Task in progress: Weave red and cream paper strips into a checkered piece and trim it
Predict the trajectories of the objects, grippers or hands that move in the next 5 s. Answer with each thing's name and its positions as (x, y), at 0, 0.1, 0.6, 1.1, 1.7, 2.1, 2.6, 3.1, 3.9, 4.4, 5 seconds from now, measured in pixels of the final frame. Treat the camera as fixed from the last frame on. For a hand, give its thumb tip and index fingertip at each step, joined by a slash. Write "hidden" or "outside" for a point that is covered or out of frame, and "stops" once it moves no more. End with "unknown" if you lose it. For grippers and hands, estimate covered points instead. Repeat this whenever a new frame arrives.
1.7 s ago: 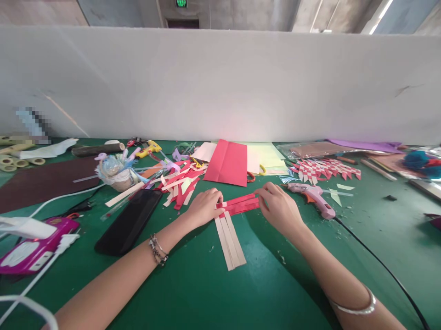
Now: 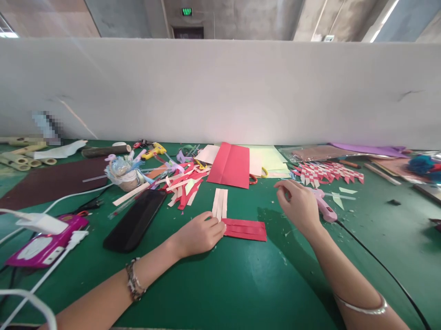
pink hot glue gun: (319, 198) (319, 198) (319, 198) (319, 198) (317, 189) (288, 206) (253, 216) (248, 217) (263, 220) (280, 223) (299, 223)
left hand: (221, 231)/(223, 233) (225, 239)/(224, 233) (231, 242)/(232, 233) (231, 234)/(227, 233) (224, 230)/(224, 235) (216, 220)/(222, 228) (206, 210)/(206, 228) (207, 210)/(202, 227) (208, 210)/(209, 227) stops
right hand: (281, 190)/(275, 189) (286, 189)/(280, 189) (316, 218)/(311, 217) (321, 220)/(328, 211) (325, 202)/(328, 200) (292, 227)/(300, 212) (259, 232)/(267, 219) (259, 233)/(261, 222) (276, 236)/(276, 227) (292, 242)/(294, 233) (313, 243)/(316, 236)

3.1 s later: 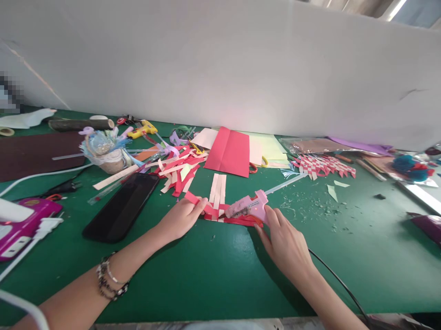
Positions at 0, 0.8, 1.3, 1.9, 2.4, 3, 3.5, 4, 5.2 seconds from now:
red and cream woven paper strips: (223, 208) (226, 208) (227, 209) (227, 208) (228, 209) (235, 216) stops
pink hot glue gun: (251, 207) (267, 210) (283, 214) (301, 213) (312, 193) (310, 199) stops
left hand: (206, 198)/(200, 216) (207, 198)/(207, 216) (207, 198)/(205, 217) (207, 198)/(207, 216) (211, 202)/(203, 220) (231, 241)/(233, 236) (229, 242)/(236, 236) (230, 239)/(236, 237) (229, 238)/(236, 237)
right hand: (260, 223)/(262, 212) (278, 226)/(278, 217) (293, 232)/(294, 223) (313, 234)/(315, 227) (311, 202)/(319, 204) (246, 212)/(239, 216) (267, 214)/(263, 217) (270, 213)/(275, 220) (272, 212)/(279, 219)

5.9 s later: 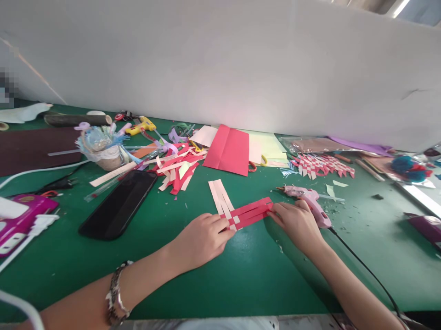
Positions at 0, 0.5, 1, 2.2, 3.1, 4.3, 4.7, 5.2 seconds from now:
pink hot glue gun: (309, 198) (309, 198) (309, 198) (309, 198) (309, 198) (309, 198) (307, 196) (286, 193)
left hand: (225, 236)/(233, 235) (226, 237)/(236, 232) (227, 237)/(234, 232) (226, 238)/(234, 232) (226, 236)/(226, 230) (226, 195)/(231, 205) (223, 196)/(230, 196) (213, 194)/(211, 204)
right hand: (270, 209)/(278, 217) (270, 208)/(278, 217) (264, 221)/(255, 223) (256, 231)/(242, 228) (258, 210)/(250, 204) (293, 194)/(295, 202) (308, 206)/(312, 210) (281, 211)/(291, 201)

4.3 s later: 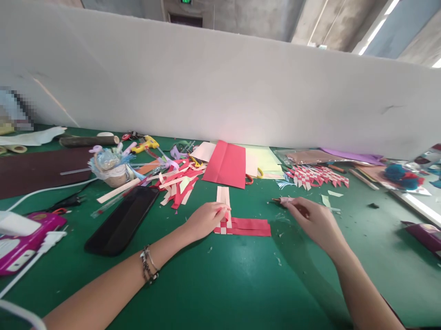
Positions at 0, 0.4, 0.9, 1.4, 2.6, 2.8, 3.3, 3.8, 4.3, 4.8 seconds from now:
pink hot glue gun: (295, 203) (302, 207) (277, 205) (252, 207) (265, 210) (270, 210) (284, 213) (296, 216) (303, 217) (310, 210)
left hand: (225, 208)/(230, 217) (222, 209)/(229, 209) (213, 207)/(211, 218) stops
right hand: (288, 205)/(291, 213) (306, 217)/(310, 221) (278, 223)/(287, 212) (260, 222)/(264, 216) (277, 226)/(275, 221) (282, 226)/(281, 220) (294, 230)/(295, 229) (305, 234)/(308, 233) (311, 235)/(315, 236) (308, 227)/(319, 228)

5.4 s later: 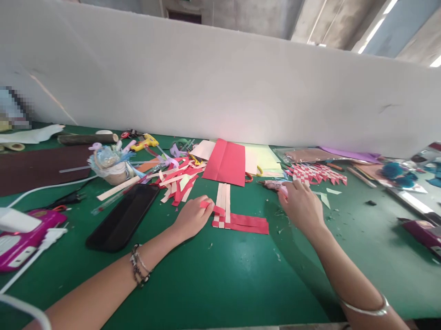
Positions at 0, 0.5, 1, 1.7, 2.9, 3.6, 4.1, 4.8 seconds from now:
left hand: (212, 202)/(211, 215) (222, 216)/(224, 218) (226, 239)/(230, 226) (231, 247)/(234, 230) (231, 249)/(233, 227) (231, 241)/(231, 226) (230, 237)/(229, 227) (229, 238)/(229, 222)
right hand: (278, 194)/(278, 191) (226, 208)/(228, 211) (258, 210)/(258, 210) (263, 218)/(262, 215) (269, 219)/(265, 216) (247, 230)/(242, 227) (259, 224)/(256, 223) (260, 228)/(256, 227)

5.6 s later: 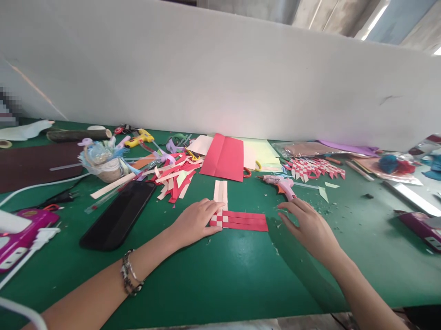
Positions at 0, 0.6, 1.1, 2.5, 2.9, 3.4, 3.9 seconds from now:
red and cream woven paper strips: (229, 215) (215, 218) stops
left hand: (221, 229)/(224, 209) (199, 204)/(209, 204) (228, 197)/(241, 195) (229, 196)/(225, 201) (228, 195)/(225, 201) (211, 195)/(209, 202) (206, 197)/(204, 205)
right hand: (282, 213)/(279, 211) (289, 184)/(298, 197) (282, 189)/(292, 202) (286, 189)/(289, 191) (247, 210)/(237, 202) (246, 214)/(235, 206) (243, 219)/(232, 209)

